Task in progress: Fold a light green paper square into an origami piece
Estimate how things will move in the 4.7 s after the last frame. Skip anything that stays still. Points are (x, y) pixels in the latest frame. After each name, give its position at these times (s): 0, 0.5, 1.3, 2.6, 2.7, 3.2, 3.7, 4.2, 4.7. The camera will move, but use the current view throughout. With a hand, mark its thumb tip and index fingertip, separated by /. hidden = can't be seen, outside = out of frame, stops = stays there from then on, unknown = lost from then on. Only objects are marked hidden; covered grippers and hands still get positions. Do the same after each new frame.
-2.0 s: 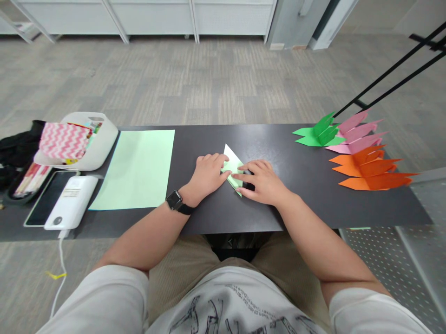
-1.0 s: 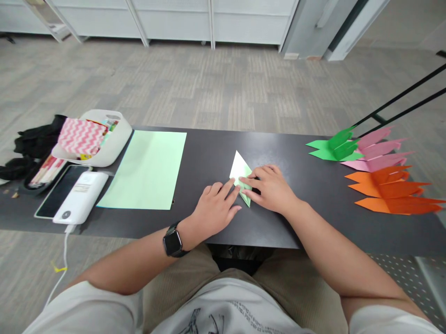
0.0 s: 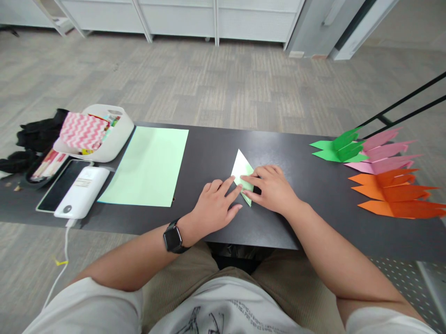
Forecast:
left hand: (239, 206)/(241, 187) (239, 205)/(241, 187) (237, 206)/(237, 186) (236, 204)/(237, 187) (236, 204)/(237, 187) (236, 207)/(239, 190) (239, 212)/(243, 195) (239, 218)/(246, 201) (243, 222)/(248, 203)

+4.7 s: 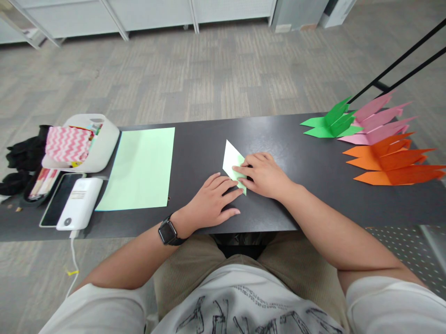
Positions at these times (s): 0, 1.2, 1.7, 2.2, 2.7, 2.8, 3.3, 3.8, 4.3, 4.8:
left hand: (238, 211)/(242, 192) (232, 197)/(235, 184) (236, 191)/(235, 186) (242, 189)/(239, 185) (241, 192)/(247, 194) (240, 192)/(246, 194) (238, 196)/(245, 196) stops

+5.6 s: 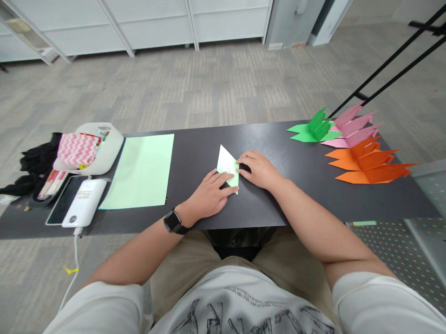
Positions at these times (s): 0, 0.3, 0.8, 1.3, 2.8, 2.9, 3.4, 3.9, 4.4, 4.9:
left hand: (226, 195)/(237, 191) (234, 186)/(237, 181) (239, 190)/(235, 177) (238, 188)/(234, 172) (220, 168)/(225, 167) (221, 167)/(225, 169) (222, 169)/(224, 172) (227, 180)/(227, 174) (230, 184)/(228, 170) (230, 182)/(229, 170)
right hand: (238, 171)/(235, 167) (239, 168)/(237, 163) (239, 166)/(237, 161) (238, 164)/(235, 160) (238, 167)/(235, 167) (237, 168)/(234, 166) (239, 169)/(235, 171) (239, 176)/(233, 172) (244, 176)/(234, 172) (250, 171)/(239, 173)

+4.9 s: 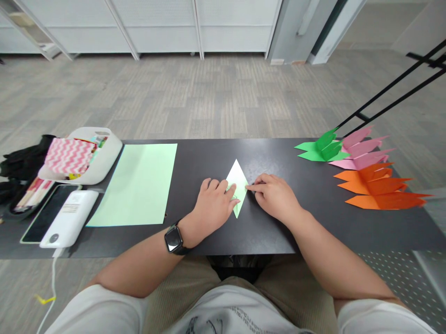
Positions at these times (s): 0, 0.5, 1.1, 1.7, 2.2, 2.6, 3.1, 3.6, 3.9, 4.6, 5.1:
light green folded origami paper: (236, 187) (237, 187) (236, 188) (236, 189) (236, 190) (237, 191) (239, 188) (240, 189) (241, 194) (242, 197) (241, 197)
left hand: (237, 201)/(236, 187) (234, 193)/(233, 185) (230, 180)/(232, 182) (235, 185)/(231, 187) (221, 193)/(230, 191) (230, 207)/(235, 200) (232, 194)/(230, 194) (229, 187)/(228, 188) (232, 189)/(230, 191) (232, 196)/(231, 197) (235, 186)/(233, 186)
right hand: (258, 190)/(246, 190) (257, 182)/(248, 178) (244, 190)/(241, 186) (248, 187)/(244, 189) (248, 194)/(243, 191) (249, 193)/(243, 191) (250, 198)/(247, 192) (253, 187)/(249, 188) (247, 194)/(243, 190) (249, 193)/(243, 191) (251, 187)/(247, 188)

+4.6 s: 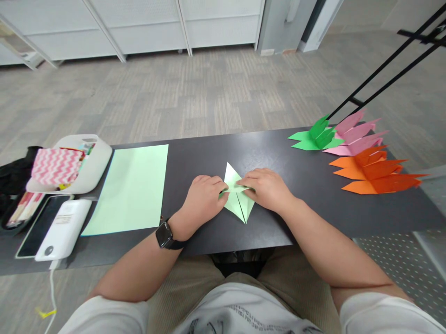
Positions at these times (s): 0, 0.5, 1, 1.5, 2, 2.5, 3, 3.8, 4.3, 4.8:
light green folded origami paper: (237, 193) (236, 193) (232, 199) (234, 202) (234, 197) (238, 188) (243, 188) (240, 185) (239, 178) (237, 173)
left hand: (227, 193)/(226, 193) (228, 183)/(227, 182) (228, 176)/(230, 176) (216, 162)/(219, 163) (222, 172)/(224, 170) (217, 173)/(222, 171) (221, 188)/(232, 191) (229, 198)/(226, 200) (230, 192)/(232, 189) (232, 187)/(237, 185)
right hand: (244, 188)/(238, 187) (246, 182)/(241, 183) (242, 187)/(249, 193) (243, 191)/(250, 198) (242, 184)/(235, 179) (248, 194)/(246, 187) (255, 189)/(250, 182) (260, 185)/(258, 186) (258, 173)/(257, 173) (253, 168)/(251, 166)

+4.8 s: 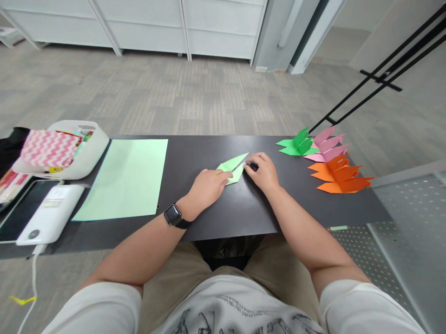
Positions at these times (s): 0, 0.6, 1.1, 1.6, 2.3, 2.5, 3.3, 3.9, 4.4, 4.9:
left hand: (227, 180)/(231, 179) (229, 182)/(230, 181) (224, 184)/(232, 176) (223, 182)/(233, 176) (227, 194)/(234, 187) (226, 193)/(231, 188) (225, 194)/(229, 188) (226, 194)/(230, 188) (226, 189)/(230, 187) (227, 195)/(232, 186)
right hand: (246, 166)/(244, 164) (237, 172)/(235, 166) (237, 171)/(236, 165) (238, 169)/(236, 163) (236, 171)/(235, 162) (236, 172)/(235, 162) (235, 172)/(233, 164) stops

